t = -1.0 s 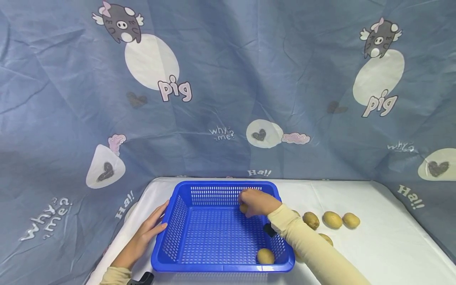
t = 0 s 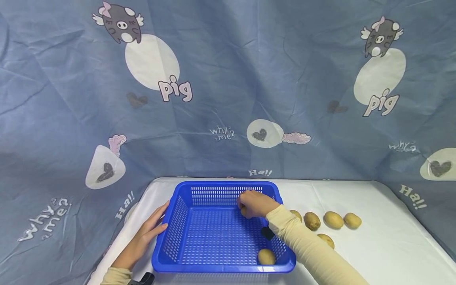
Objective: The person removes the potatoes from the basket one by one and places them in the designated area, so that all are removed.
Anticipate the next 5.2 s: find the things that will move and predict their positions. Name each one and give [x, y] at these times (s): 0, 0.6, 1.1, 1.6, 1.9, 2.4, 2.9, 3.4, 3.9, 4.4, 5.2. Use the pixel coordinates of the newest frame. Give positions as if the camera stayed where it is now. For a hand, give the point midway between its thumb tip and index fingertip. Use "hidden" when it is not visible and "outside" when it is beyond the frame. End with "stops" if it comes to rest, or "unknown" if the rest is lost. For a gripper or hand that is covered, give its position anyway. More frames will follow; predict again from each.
small yellow potato: [244, 210] [243, 211] [241, 208] [248, 199] [254, 196] [267, 194] [286, 196] [309, 207] [328, 222] [339, 235] [342, 240]
right hand: [240, 210] [238, 212] [234, 209] [242, 201] [249, 197] [262, 195] [283, 197] [306, 207] [323, 220] [333, 232] [334, 238]

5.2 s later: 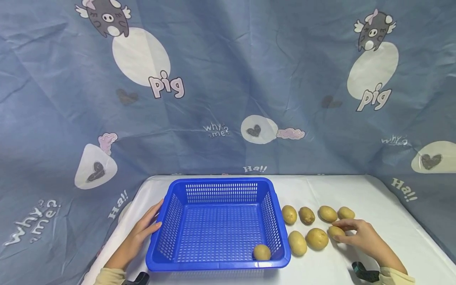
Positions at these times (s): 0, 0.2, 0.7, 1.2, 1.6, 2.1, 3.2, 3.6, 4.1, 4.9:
right hand: [328, 232] [329, 232] [330, 234] [330, 235] [331, 233] [333, 223] [280, 210] [261, 220] [249, 235] [251, 255]

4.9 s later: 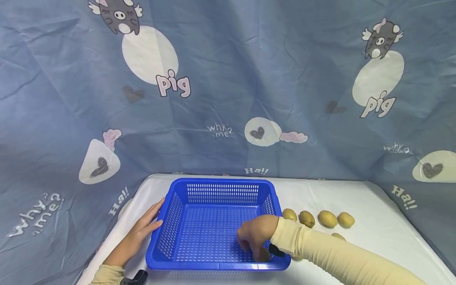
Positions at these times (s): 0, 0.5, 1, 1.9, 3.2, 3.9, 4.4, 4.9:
round yellow potato: [262, 254] [258, 251] [253, 247] [253, 232] [282, 218] [314, 218] [337, 225] [352, 231]
right hand: [251, 257] [257, 257] [248, 250] [246, 235] [277, 217] [309, 217] [332, 224] [347, 229]

